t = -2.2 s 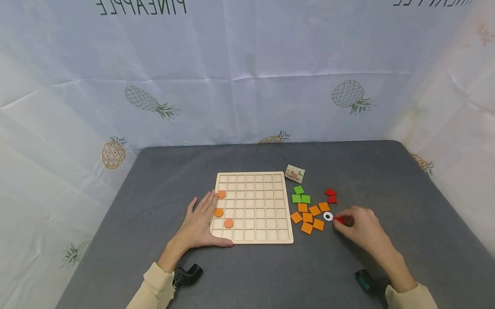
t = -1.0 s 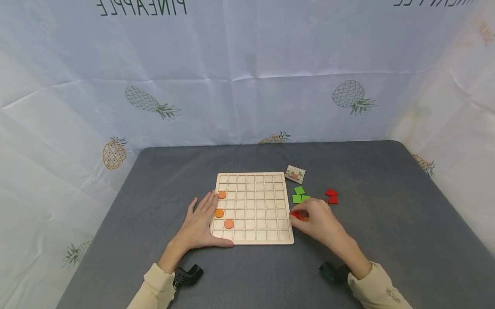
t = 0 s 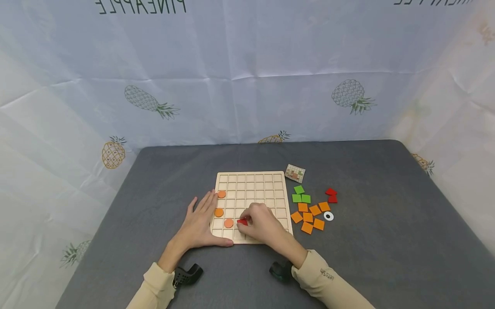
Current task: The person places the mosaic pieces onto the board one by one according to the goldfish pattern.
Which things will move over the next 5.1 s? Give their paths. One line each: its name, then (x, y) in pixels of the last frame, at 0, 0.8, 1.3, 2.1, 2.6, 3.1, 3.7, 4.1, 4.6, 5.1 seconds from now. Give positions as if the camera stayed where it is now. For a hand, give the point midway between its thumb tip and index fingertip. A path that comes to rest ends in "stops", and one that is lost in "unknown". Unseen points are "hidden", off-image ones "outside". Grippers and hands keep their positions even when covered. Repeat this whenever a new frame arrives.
right hand: (239, 225) (240, 227) (238, 228) (239, 227) (240, 222) (268, 220) (308, 218) (325, 218) (329, 222) (327, 222)

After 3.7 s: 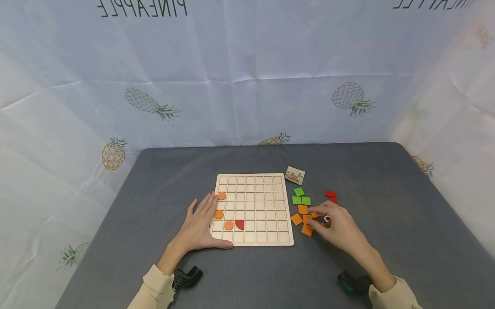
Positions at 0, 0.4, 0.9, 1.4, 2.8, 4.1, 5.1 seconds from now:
round white eye tile: (327, 219) (327, 219) (328, 218) (328, 219) (310, 213) (245, 213) (240, 214)
right hand: (308, 220) (325, 220) (329, 225) (327, 224) (308, 219) (241, 217) (236, 217)

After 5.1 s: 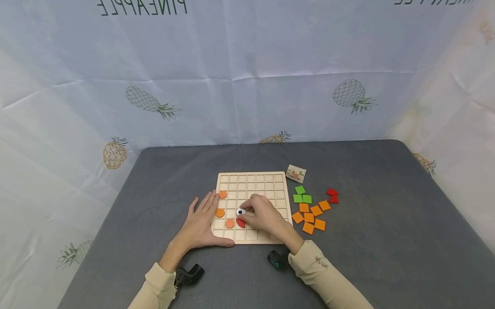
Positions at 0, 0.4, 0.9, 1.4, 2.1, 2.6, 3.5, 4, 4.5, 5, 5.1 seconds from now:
orange square tile: (298, 218) (298, 218) (298, 218) (298, 218) (298, 218) (297, 218) (298, 219) (298, 216) (294, 208) (278, 206) (273, 205)
right hand: (237, 215) (238, 216) (242, 211) (265, 210) (290, 215) (297, 220) (296, 223) (296, 220) (293, 213) (274, 210) (270, 209)

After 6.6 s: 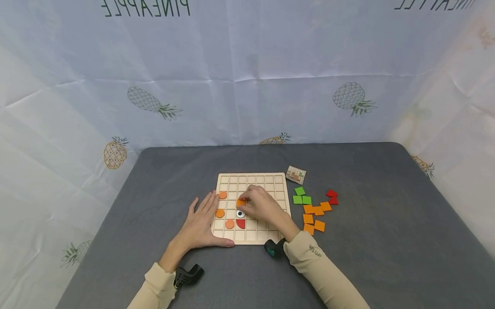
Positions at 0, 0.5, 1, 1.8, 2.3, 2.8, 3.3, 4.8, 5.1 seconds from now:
right hand: (237, 206) (238, 206) (240, 206) (279, 197) (308, 198) (329, 203) (333, 205) stops

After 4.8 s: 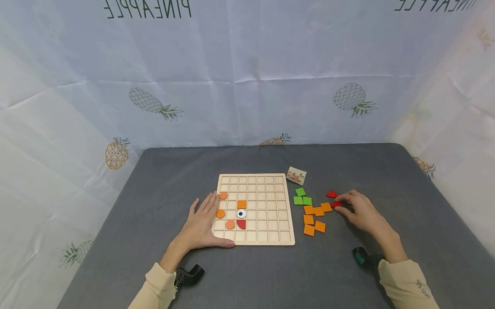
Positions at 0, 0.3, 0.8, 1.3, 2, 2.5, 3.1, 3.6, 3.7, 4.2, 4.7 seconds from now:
red quarter-circle tile: (336, 204) (338, 202) (322, 196) (294, 193) (254, 193) (243, 195) stops
right hand: (337, 209) (337, 207) (321, 201) (292, 197) (251, 196) (240, 198) stops

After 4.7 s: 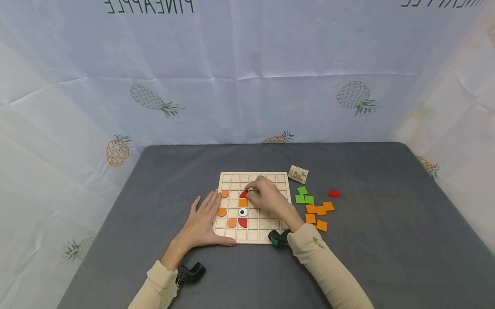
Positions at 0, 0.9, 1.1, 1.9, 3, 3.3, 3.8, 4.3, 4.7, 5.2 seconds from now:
orange square tile: (311, 229) (311, 229) (311, 229) (310, 228) (308, 227) (308, 225) (301, 221) (287, 212) (273, 202) (257, 200)
right hand: (245, 194) (272, 197) (286, 200) (309, 231) (307, 231) (306, 228) (298, 226) (284, 217) (270, 207) (253, 205)

